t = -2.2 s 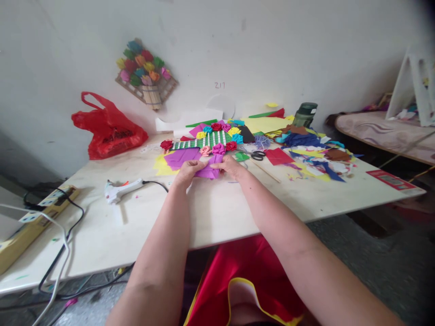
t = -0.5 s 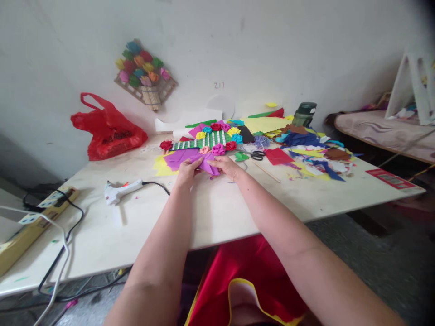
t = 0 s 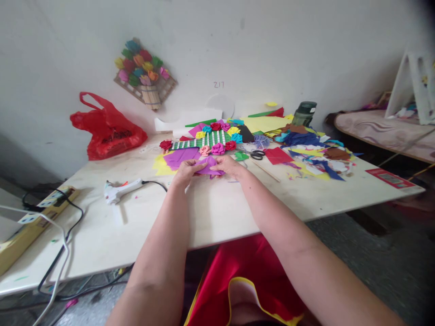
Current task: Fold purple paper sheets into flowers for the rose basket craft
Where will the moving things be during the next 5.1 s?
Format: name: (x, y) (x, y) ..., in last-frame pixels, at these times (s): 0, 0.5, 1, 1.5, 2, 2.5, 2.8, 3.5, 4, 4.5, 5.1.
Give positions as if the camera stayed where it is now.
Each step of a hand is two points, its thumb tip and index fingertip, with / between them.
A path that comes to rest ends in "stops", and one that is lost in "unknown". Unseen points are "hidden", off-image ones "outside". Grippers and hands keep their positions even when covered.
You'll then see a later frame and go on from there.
left hand: (207, 165)/(204, 167) (207, 165)/(204, 165) (205, 164)/(204, 160) (202, 164)/(203, 159) (199, 161)/(202, 160) (205, 165)/(206, 156) (205, 165)/(206, 155) (204, 165)/(208, 160) (203, 163)/(206, 165) stops
right hand: (208, 169)/(210, 168) (209, 165)/(207, 162) (210, 163)/(207, 159) (211, 163)/(207, 159) (215, 159)/(210, 161) (214, 155)/(212, 162) (211, 161)/(214, 167) (208, 164)/(214, 169) (209, 164)/(215, 168) (208, 165)/(212, 169) (213, 151)/(209, 161)

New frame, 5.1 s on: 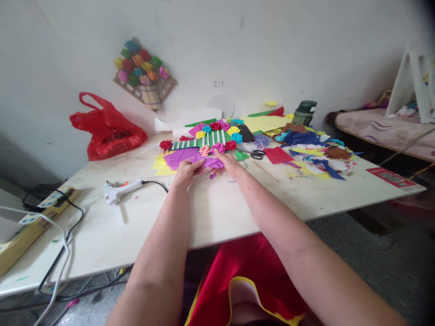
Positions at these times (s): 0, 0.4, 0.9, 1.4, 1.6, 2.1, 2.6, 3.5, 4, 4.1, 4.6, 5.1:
left hand: (205, 160)/(204, 164) (202, 157)/(202, 160) (208, 164)/(206, 166) (207, 167)/(206, 164) (206, 167)/(205, 163) (203, 166)/(204, 162) (200, 163)/(204, 162) (195, 164)/(198, 160) (211, 164)/(203, 173) (211, 164)/(203, 172) stops
right hand: (213, 151)/(209, 161) (210, 161)/(213, 164) (210, 164)/(211, 165) (211, 165)/(210, 162) (211, 164)/(208, 160) (213, 164)/(209, 160) (216, 162)/(212, 161) (211, 162)/(210, 159) (208, 166)/(207, 164) (209, 163)/(208, 164) (215, 152)/(212, 158) (210, 160)/(211, 164)

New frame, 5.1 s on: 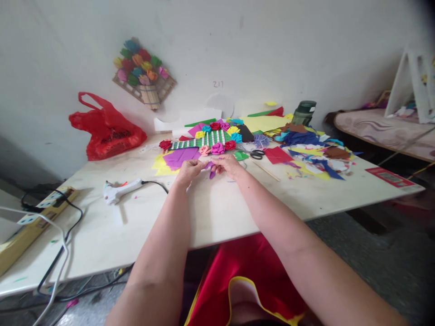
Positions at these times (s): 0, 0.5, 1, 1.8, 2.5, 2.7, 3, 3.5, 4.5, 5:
right hand: (210, 160)/(211, 164) (211, 155)/(209, 161) (213, 155)/(215, 160) (211, 155)/(212, 163) (210, 161)/(209, 163) (210, 162)/(210, 163) (212, 158)/(213, 162) (214, 162)/(217, 164) stops

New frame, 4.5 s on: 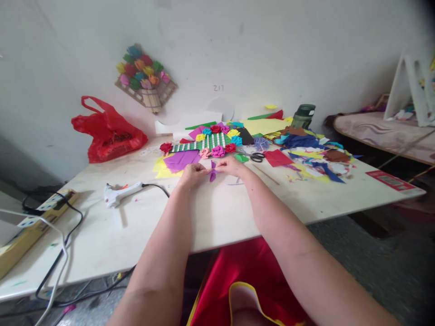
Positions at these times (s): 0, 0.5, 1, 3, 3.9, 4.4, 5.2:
purple paper sheet: (213, 166) (211, 167) (224, 165) (225, 168) (225, 168) hidden hidden
purple paper sheet: (181, 161) (181, 161) (181, 161) (181, 161) (180, 162) (187, 160) (205, 169)
left hand: (212, 169)/(205, 173) (204, 163)/(197, 170) (191, 159)/(189, 167) (175, 169)/(175, 162) (174, 168)/(172, 163) (173, 161)/(176, 161) (203, 163)/(198, 168)
right hand: (216, 170)/(215, 171) (217, 167)/(215, 165) (227, 165)/(225, 164) (193, 173)/(189, 169) (189, 169)/(186, 165) (206, 148)/(201, 149) (210, 148)/(207, 151)

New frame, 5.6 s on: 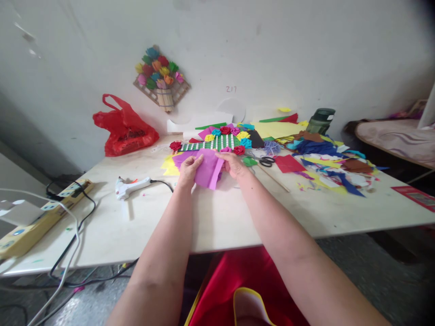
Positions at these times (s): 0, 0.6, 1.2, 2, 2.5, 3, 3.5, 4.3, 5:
purple paper sheet: (209, 169) (211, 170) (214, 175) (215, 176) (214, 176) (216, 176) (216, 176) (215, 183) (216, 182)
left hand: (203, 157)/(199, 163) (206, 159)/(202, 162) (211, 165)/(208, 165) (206, 164)/(209, 160) (205, 163)/(209, 162) (211, 166)/(211, 161) (209, 165)/(211, 162) (211, 168)/(211, 171) (213, 168)/(206, 175)
right hand: (216, 154)/(213, 155) (219, 158)/(218, 159) (218, 165)/(220, 163) (223, 162)/(219, 158) (224, 161)/(220, 159) (221, 155)/(219, 158) (219, 161)/(220, 161) (215, 168)/(219, 168) (217, 166)/(221, 166)

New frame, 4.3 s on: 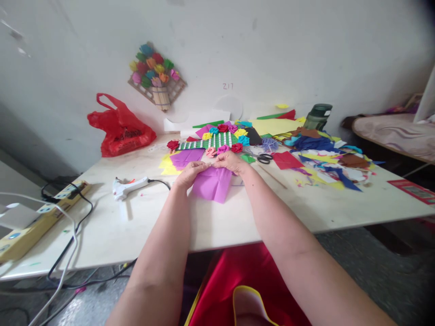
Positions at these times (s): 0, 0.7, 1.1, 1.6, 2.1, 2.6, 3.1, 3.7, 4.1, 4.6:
purple paper sheet: (213, 181) (214, 180) (213, 180) (212, 170) (212, 172) (211, 173) stops
left hand: (209, 166)/(209, 170) (210, 166)/(204, 173) (212, 169)/(206, 173) (206, 160)/(200, 165) (205, 160)/(199, 167) (203, 159)/(200, 163) (200, 158)/(197, 163) (198, 159)/(196, 163) stops
right hand: (213, 166)/(217, 166) (215, 164)/(218, 164) (212, 162)/(214, 164) (210, 162)/(209, 160) (210, 168)/(210, 161) (210, 165)/(215, 164) (209, 159)/(209, 160) (212, 162)/(206, 159) (213, 158)/(207, 162) (208, 160)/(207, 164)

